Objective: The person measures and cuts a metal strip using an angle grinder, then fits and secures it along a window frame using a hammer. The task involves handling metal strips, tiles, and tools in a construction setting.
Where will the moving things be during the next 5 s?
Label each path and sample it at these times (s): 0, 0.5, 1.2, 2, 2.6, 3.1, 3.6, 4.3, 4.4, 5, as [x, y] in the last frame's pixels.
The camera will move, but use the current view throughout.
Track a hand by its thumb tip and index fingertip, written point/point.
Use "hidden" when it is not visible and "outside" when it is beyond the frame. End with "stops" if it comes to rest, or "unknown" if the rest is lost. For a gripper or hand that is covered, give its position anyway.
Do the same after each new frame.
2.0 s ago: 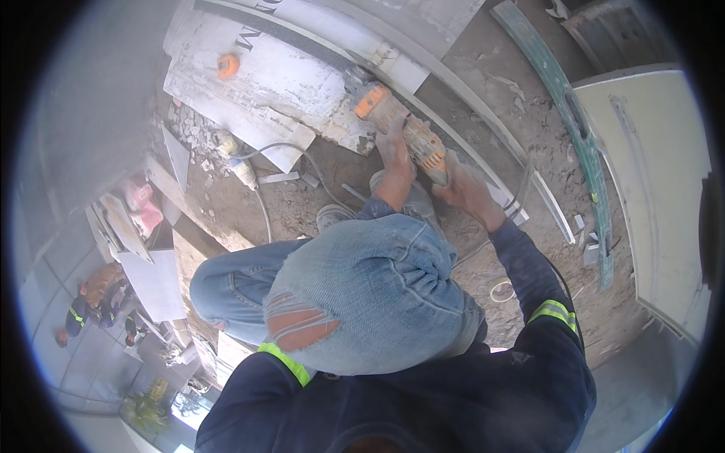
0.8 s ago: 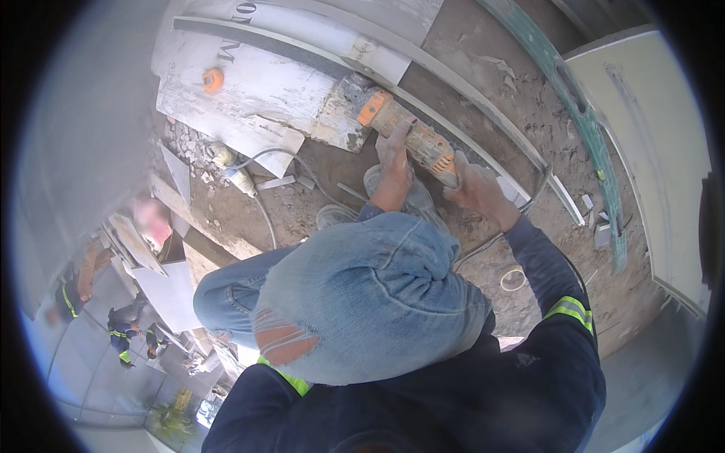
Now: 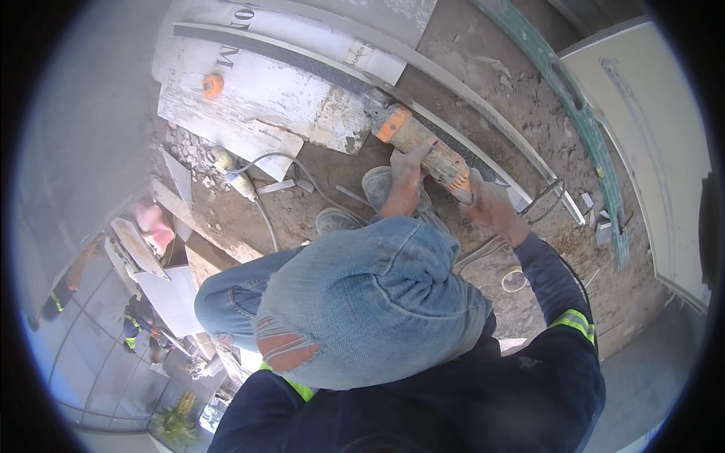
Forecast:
orange angle grinder: [418, 145] [385, 119] [421, 146] [438, 158] [429, 149] [450, 166] [464, 176] [371, 126] [344, 112] [277, 88]
left hand: [427, 139]/[422, 131] [389, 109]/[387, 103] [434, 143]/[429, 137] [442, 155]/[442, 146] [437, 150]/[437, 142] [463, 172]/[465, 161] [473, 183]/[478, 180] [375, 137]/[398, 118] [338, 120]/[360, 100] [304, 91]/[306, 91]
right hand: [461, 204]/[471, 174] [436, 175]/[446, 151] [464, 207]/[473, 176] [477, 215]/[486, 191] [472, 212]/[480, 176] [489, 223]/[498, 192] [500, 233]/[509, 202] [425, 196]/[437, 172] [395, 183]/[405, 165] [342, 126]/[348, 110]

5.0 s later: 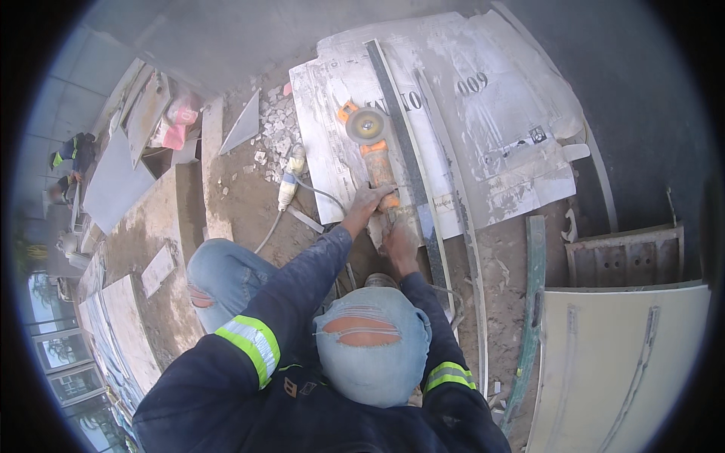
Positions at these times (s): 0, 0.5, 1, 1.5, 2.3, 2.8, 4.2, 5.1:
orange angle grinder: [375, 165] [375, 176] [382, 177] [382, 180] [391, 192] [387, 189] [398, 180] [396, 168]
long dark tile strip: [408, 153] [408, 153] [425, 153] [420, 157] [419, 160] [432, 147] [411, 148] [411, 148]
left hand: [390, 188]/[386, 186] [393, 196]/[365, 193] [401, 200]/[374, 200] [401, 202]/[375, 203] [388, 261]/[371, 257] [404, 217]/[392, 206] [405, 204]/[394, 197] [142, 320]/[155, 322]
right hand: [382, 229]/[394, 223] [425, 251]/[441, 243] [445, 248]/[440, 247] [436, 248]/[439, 249] [437, 250]/[448, 253] [456, 247]/[465, 247] [401, 261]/[417, 252] [419, 436]/[436, 423]

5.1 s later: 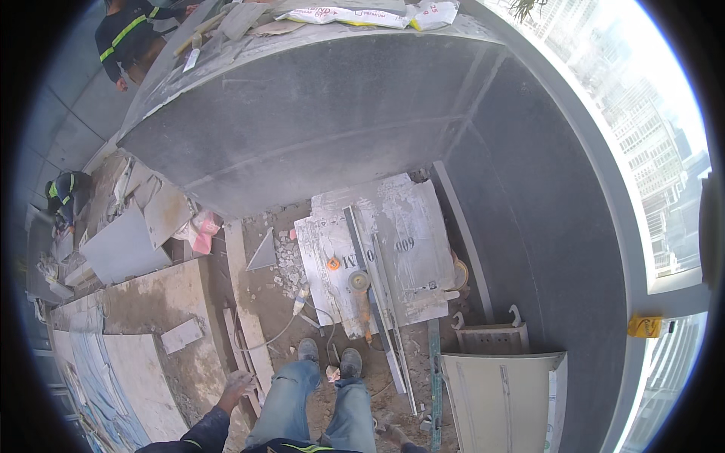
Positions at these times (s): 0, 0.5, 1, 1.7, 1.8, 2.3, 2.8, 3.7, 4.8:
mortar trowel with orange handle: hidden [192, 50] [192, 50] [192, 50] [192, 50] [188, 43] outside outside outside
left hand: [252, 377]/[254, 376] [243, 388]/[248, 387] [224, 376]/[225, 371] [163, 115]/[163, 116] [167, 99]/[165, 101] [175, 105]/[171, 106] [172, 71]/[172, 71] [284, 17]/[282, 16] [338, 21]/[324, 9]
right hand: [378, 419]/[386, 415] [386, 395]/[389, 393] [348, 291]/[349, 290] [201, 35]/[214, 46] [194, 43]/[200, 55] [196, 48]/[203, 50] outside/[335, 3] outside outside

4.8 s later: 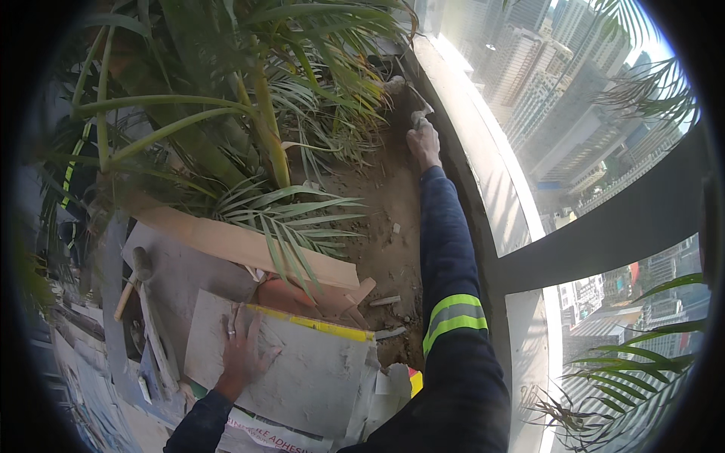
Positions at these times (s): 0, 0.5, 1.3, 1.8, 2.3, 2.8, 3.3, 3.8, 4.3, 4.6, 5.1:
mortar trowel with orange handle: [418, 104] [411, 90] [401, 82] [419, 99] [405, 87] [412, 93] [445, 153] [464, 221] [439, 179] [428, 115] [409, 78]
left hand: [275, 352]/[255, 313] [276, 358]/[251, 319] [274, 361]/[249, 322] [275, 359]/[250, 323] [278, 362]/[253, 324] [275, 355]/[253, 315] [278, 341]/[261, 305] [281, 338]/[266, 304] [284, 341]/[266, 306] [281, 344]/[265, 308] [276, 362]/[254, 325]
right hand: [413, 130]/[415, 125] [398, 109]/[404, 103] [384, 95]/[391, 90] [389, 108]/[411, 105] [381, 102]/[404, 94] [390, 107]/[394, 105] [427, 167]/[437, 161] [460, 253]/[476, 237] [433, 211]/[451, 191] [423, 147]/[432, 128] [398, 96]/[405, 91]

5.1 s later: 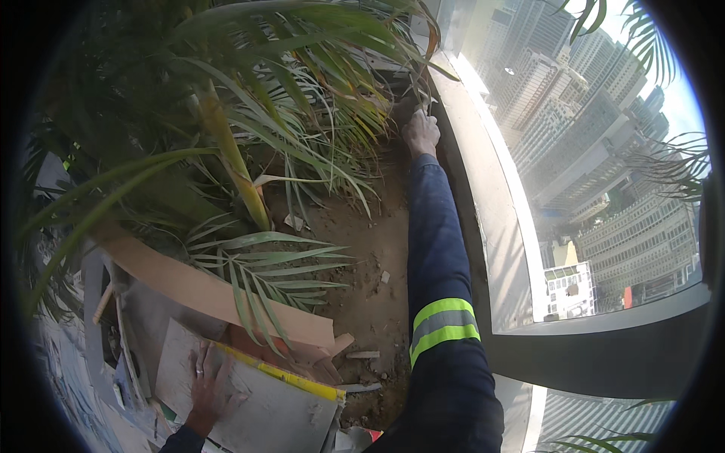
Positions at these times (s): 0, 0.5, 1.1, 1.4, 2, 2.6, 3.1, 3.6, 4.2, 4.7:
mortar trowel with orange handle: [425, 100] [427, 100] [421, 96] [431, 100] [426, 116] [445, 91] [435, 111] [454, 169] [447, 147] [456, 188]
left hand: [246, 396]/[227, 357] [247, 398]/[225, 359] [249, 397]/[226, 359] [249, 396]/[226, 357] [245, 389]/[227, 350] [250, 392]/[232, 353] [246, 392]/[229, 354] [251, 382]/[233, 345] stops
right hand: [410, 119]/[418, 114] [423, 115]/[427, 111] [407, 106]/[413, 104] [420, 111]/[426, 105] [413, 146]/[412, 147] [456, 107]/[456, 101] [464, 126]/[455, 124] [492, 187]/[482, 184] [470, 146]/[476, 144] [478, 187]/[479, 181]

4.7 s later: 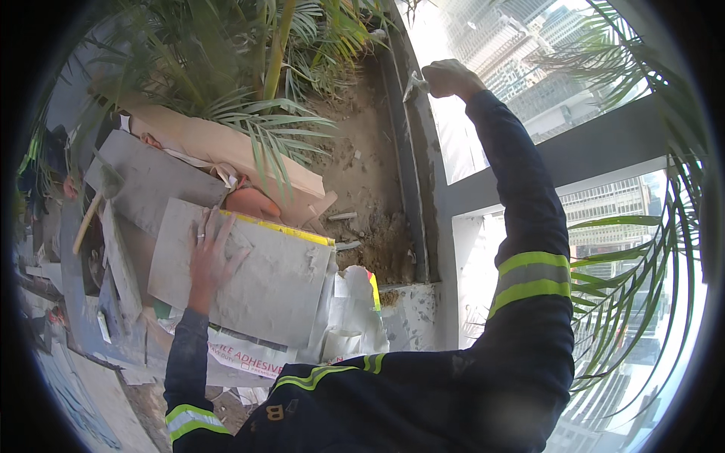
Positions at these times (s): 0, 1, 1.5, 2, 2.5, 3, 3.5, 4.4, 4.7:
mortar trowel with orange handle: [415, 84] [427, 96] [432, 122] [416, 129] [423, 128] [401, 44] [386, 27] [385, 30] [389, 33]
right hand: [431, 84]/[431, 81] [437, 97]/[460, 100] [435, 123]/[437, 143] [418, 135]/[412, 144] [439, 136]/[429, 141] [395, 53]/[393, 56] [377, 34]/[386, 31] [377, 43]/[380, 43] [376, 47]/[384, 43]

